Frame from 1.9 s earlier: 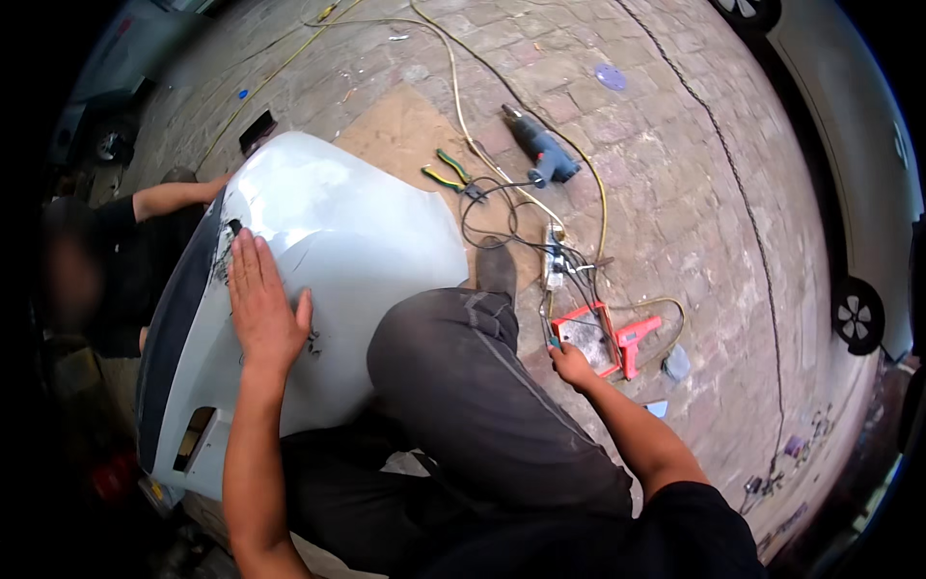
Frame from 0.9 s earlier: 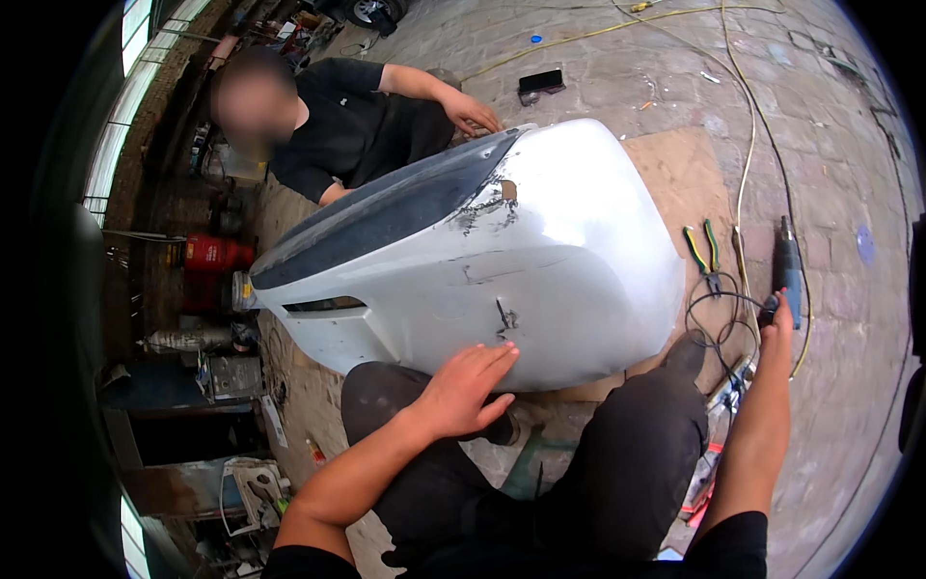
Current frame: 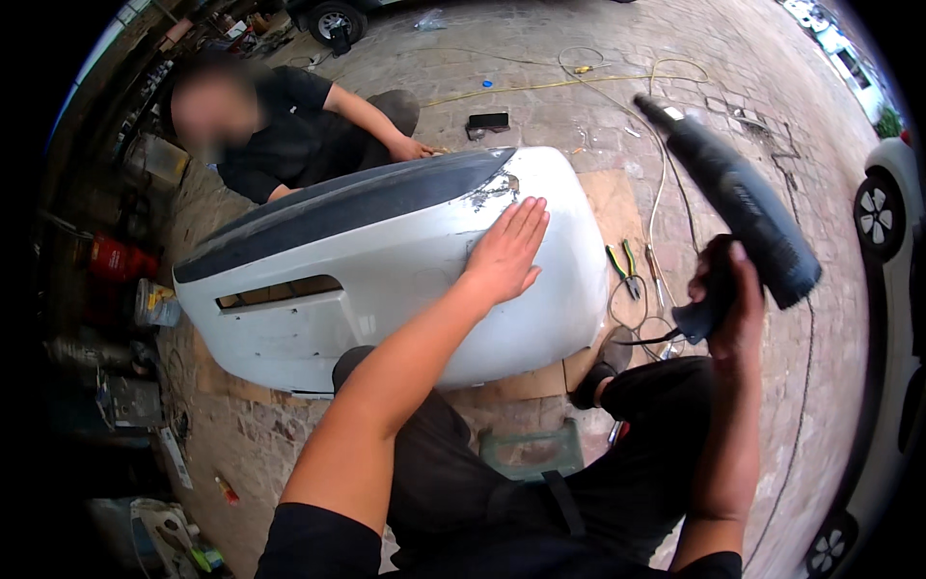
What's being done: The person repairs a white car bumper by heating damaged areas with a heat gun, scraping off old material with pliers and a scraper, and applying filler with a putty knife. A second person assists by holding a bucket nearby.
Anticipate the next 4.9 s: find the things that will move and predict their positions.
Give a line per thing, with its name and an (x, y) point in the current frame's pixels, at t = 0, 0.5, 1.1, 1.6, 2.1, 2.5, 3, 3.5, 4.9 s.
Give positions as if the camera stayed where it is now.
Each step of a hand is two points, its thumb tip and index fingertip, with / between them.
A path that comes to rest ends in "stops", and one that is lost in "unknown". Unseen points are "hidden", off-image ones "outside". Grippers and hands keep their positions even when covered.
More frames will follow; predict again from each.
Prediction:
dark blue heat gun: (741, 217) (582, 269) (571, 252) (598, 202) (625, 223) (618, 196) (616, 204) (590, 196) (593, 187)
left hand: (537, 266)/(542, 214) (404, 379)/(395, 339) (337, 413)/(332, 399) (340, 403)/(337, 390) (340, 398)/(339, 386) (347, 390)/(345, 379) stops
right hand: (734, 247)/(712, 245) (648, 263)/(626, 261) (619, 224)/(598, 235) (615, 196)/(587, 208) (630, 218)/(600, 232) (622, 200)/(590, 215) (629, 210)/(598, 225) (614, 204)/(581, 221) (612, 196)/(581, 216)

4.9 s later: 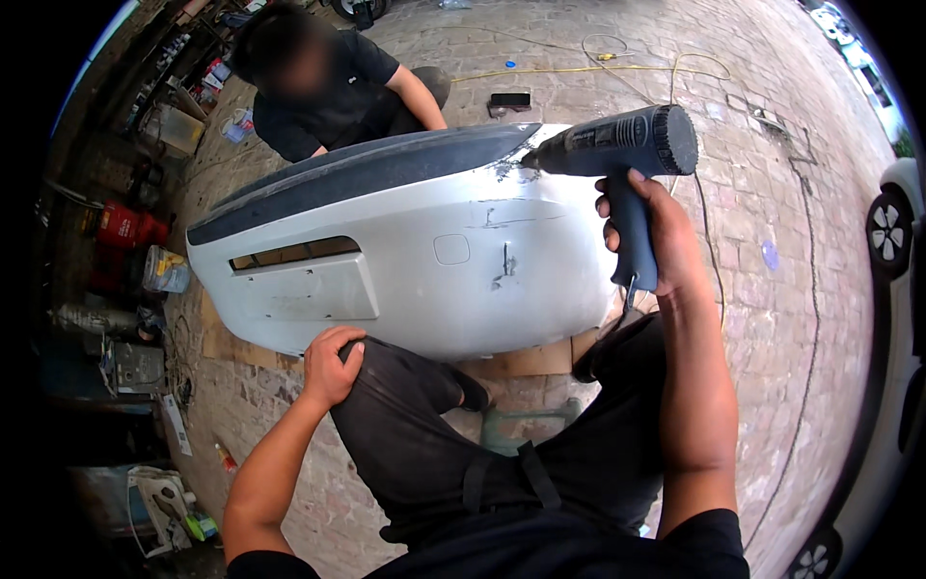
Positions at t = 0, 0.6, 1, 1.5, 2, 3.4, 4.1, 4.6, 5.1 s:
dark blue heat gun: (622, 151) (641, 154) (640, 162) (631, 155) (626, 146) (640, 153) stops
right hand: (635, 172)/(604, 188) (656, 173)/(625, 189) (654, 181)/(627, 196) (645, 172)/(613, 189) (640, 166)/(610, 182) (653, 174)/(625, 188) stops

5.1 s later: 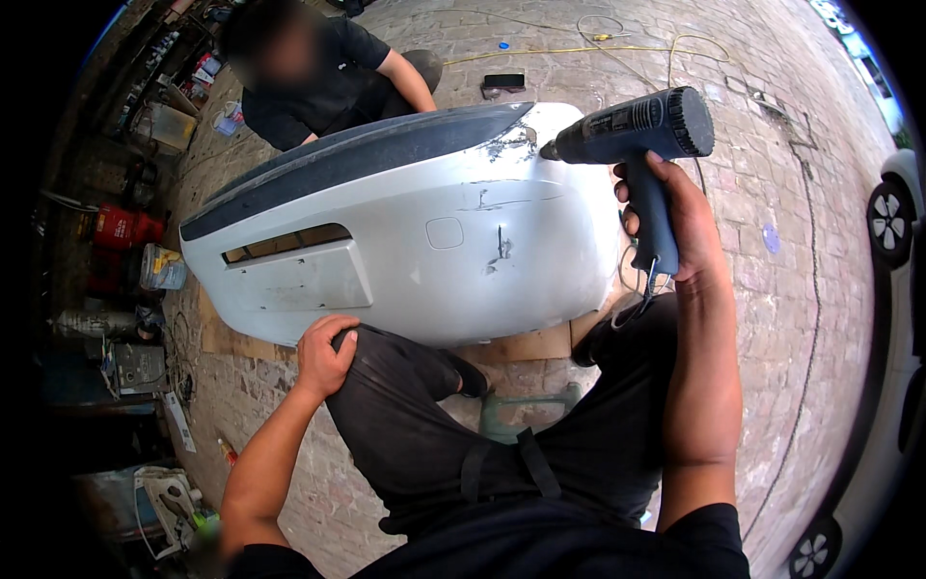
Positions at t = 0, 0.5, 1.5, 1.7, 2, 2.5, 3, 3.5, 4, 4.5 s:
dark blue heat gun: (637, 133) (640, 121) (617, 108) (615, 114) (622, 121) (598, 121) (611, 135) (614, 120) (633, 117) (634, 127)
left hand: (352, 334)/(354, 323) (353, 334)/(353, 324) (352, 334)/(352, 324) (352, 334)/(353, 323) (353, 334)/(354, 323) (351, 334)/(352, 324) (352, 335)/(353, 325) (352, 333)/(353, 324) (311, 351)/(329, 345) (353, 380)/(375, 372)
right hand: (651, 155)/(623, 170) (652, 139)/(623, 156) (627, 127)/(599, 147) (625, 134)/(597, 154) (635, 140)/(604, 159) (607, 145)/(585, 167) (624, 159)/(601, 183) (635, 140)/(608, 162) (644, 137)/(614, 156) (658, 144)/(628, 162)

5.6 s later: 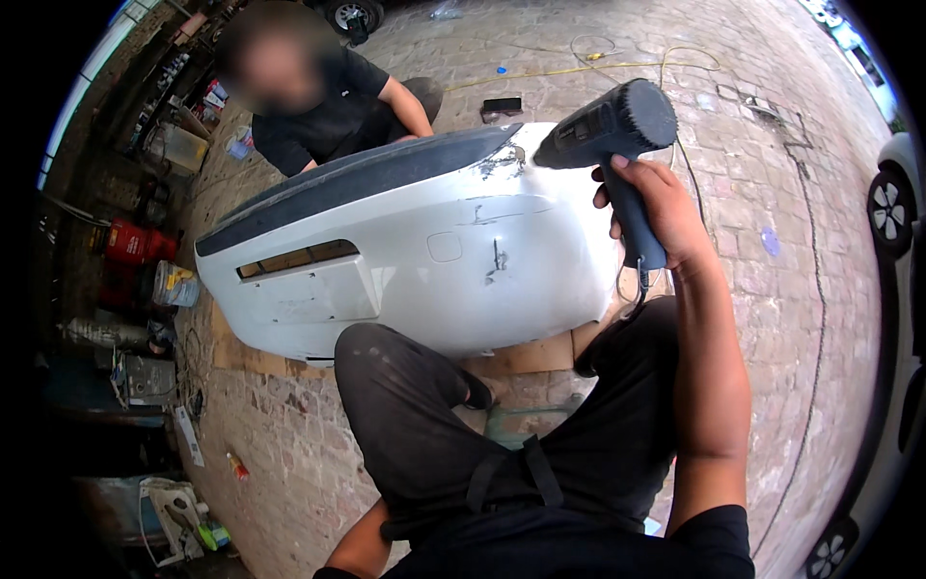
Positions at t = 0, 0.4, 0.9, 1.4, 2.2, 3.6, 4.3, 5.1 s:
dark blue heat gun: (613, 135) (634, 132) (702, 128) (770, 334) (729, 414) (724, 397) stops
white car bumper: (405, 242) (405, 242) (405, 242) (405, 242) (405, 242) (450, 201) (468, 215) (491, 240)
left hand: (388, 433)/(409, 429) (386, 429)/(408, 426) (383, 410)/(405, 410) (359, 403)/(378, 406) (382, 270)/(386, 254) (413, 147)/(406, 145) (417, 153)/(407, 152) (442, 110)/(439, 135)
right hand: (616, 155)/(601, 177) (644, 151)/(619, 172) (703, 151)/(679, 163) (756, 333)/(748, 335) (716, 425)/(714, 430) (617, 330)/(612, 341) (635, 333)/(638, 353) (685, 345)/(682, 353)

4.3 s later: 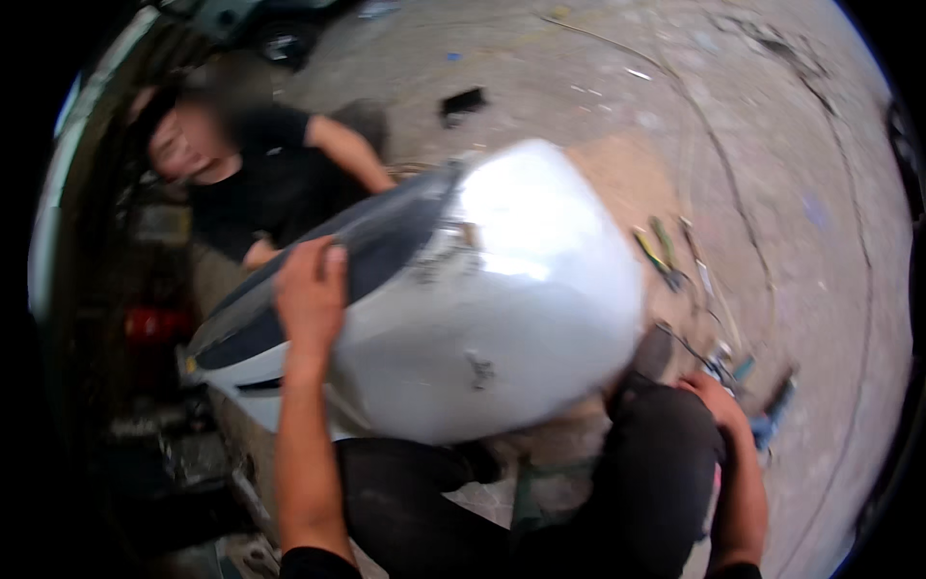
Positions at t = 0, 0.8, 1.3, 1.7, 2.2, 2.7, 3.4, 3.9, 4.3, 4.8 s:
green and yellow pliers: (661, 256) (661, 256) (661, 256) (676, 226) (758, 343) (713, 398) (582, 326) (477, 290) (469, 289) (466, 288)
white car bumper: (427, 304) (426, 296) (429, 305) (424, 327) (436, 319) (443, 304) (445, 306) (456, 311) stops
left hand: (333, 250)/(327, 244) (353, 166)/(367, 194) (366, 177)/(372, 198) (391, 182)/(379, 210) (409, 171)/(395, 198) (412, 171)/(399, 191) (431, 161)/(411, 176) (442, 171)/(429, 168) stops
right hand: (668, 383)/(674, 397) (728, 371)/(725, 378) (645, 270)/(659, 244) (663, 239)/(681, 223) (806, 316)/(792, 305) (770, 389)/(757, 375) (658, 386)/(634, 301) (565, 320)/(528, 263) (554, 315)/(531, 263) (549, 305)/(529, 259)

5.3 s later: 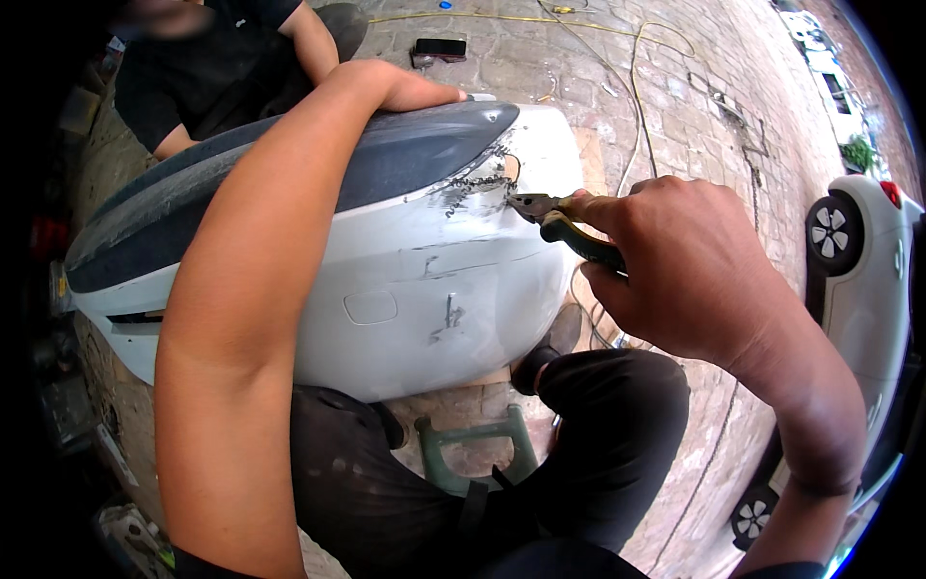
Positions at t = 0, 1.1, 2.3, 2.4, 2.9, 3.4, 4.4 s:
green and yellow pliers: (560, 219) (570, 201) (562, 201) stops
right hand: (616, 259)/(597, 215) (629, 237)/(604, 192) (622, 233)/(605, 191) (622, 232)/(604, 193) (621, 234)/(605, 193) (622, 233)/(605, 193) (624, 230)/(596, 181)

